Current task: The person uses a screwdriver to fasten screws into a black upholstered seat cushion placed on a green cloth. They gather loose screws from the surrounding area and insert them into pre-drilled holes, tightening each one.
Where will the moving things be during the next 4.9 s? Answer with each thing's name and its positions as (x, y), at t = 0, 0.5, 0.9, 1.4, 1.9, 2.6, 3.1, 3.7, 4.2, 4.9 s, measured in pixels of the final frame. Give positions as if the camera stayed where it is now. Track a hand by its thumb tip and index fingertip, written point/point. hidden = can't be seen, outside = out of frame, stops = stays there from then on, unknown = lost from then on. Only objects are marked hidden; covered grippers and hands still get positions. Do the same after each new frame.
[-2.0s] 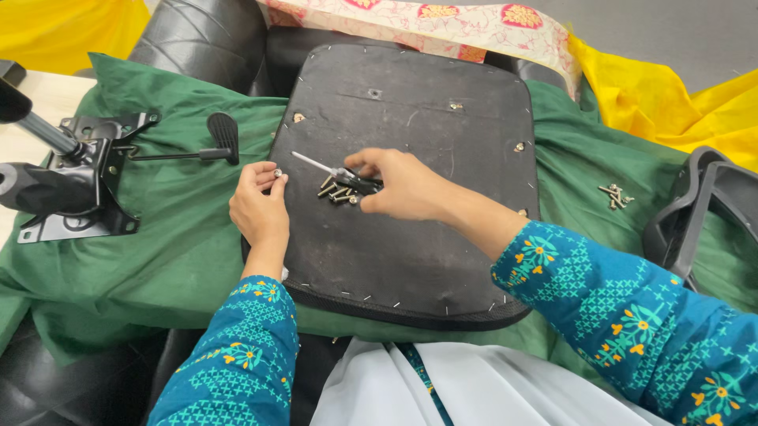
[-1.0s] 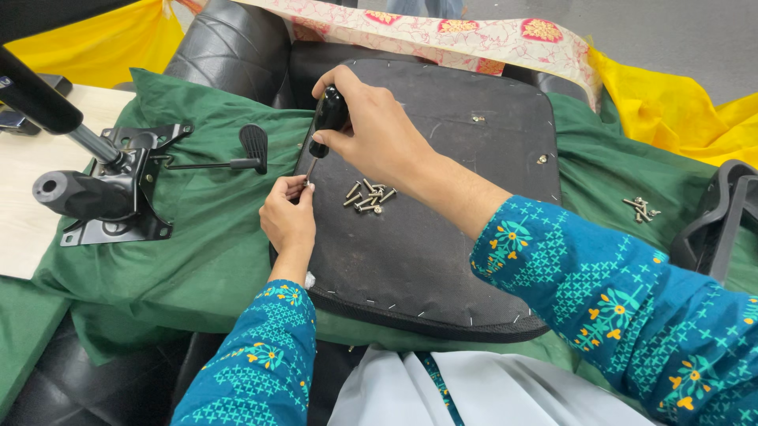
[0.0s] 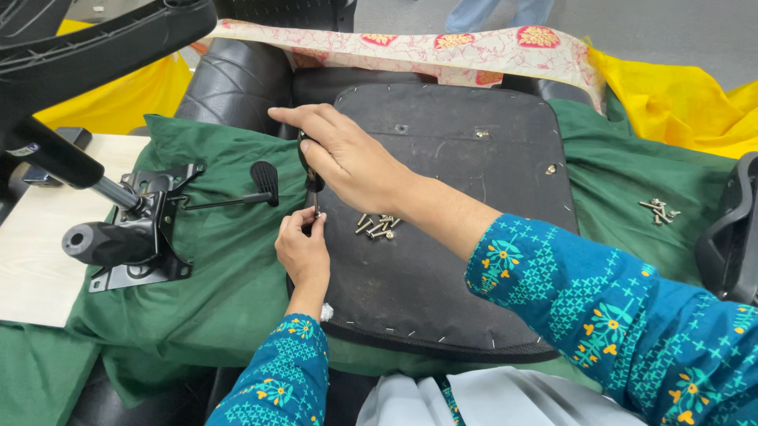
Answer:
right hand: (295, 141)/(272, 113) (287, 151)/(259, 118) (284, 160)/(250, 127) (280, 161)/(252, 129) (283, 160)/(255, 133) (285, 152)/(252, 124) (292, 151)/(260, 113) (283, 163)/(252, 129) (293, 154)/(274, 125) (300, 153)/(279, 121)

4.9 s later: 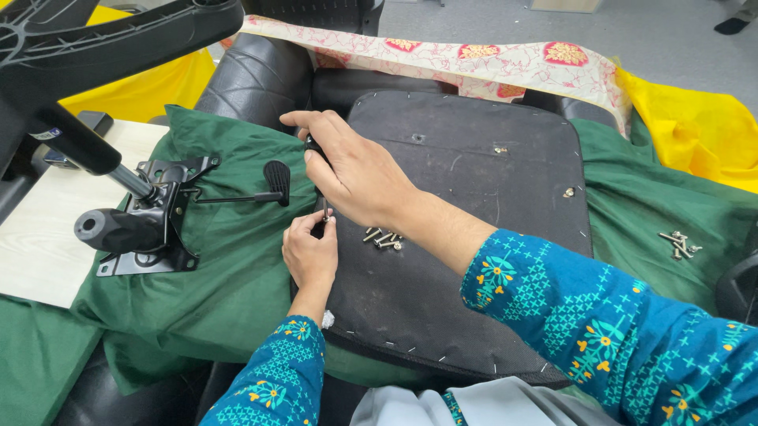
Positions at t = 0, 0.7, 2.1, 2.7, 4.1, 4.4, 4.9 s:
right hand: (309, 154)/(290, 120) (295, 153)/(273, 116) (304, 153)/(277, 117) (299, 166)/(277, 138) (310, 161)/(287, 121) (309, 168)/(290, 134) (308, 171)/(287, 131)

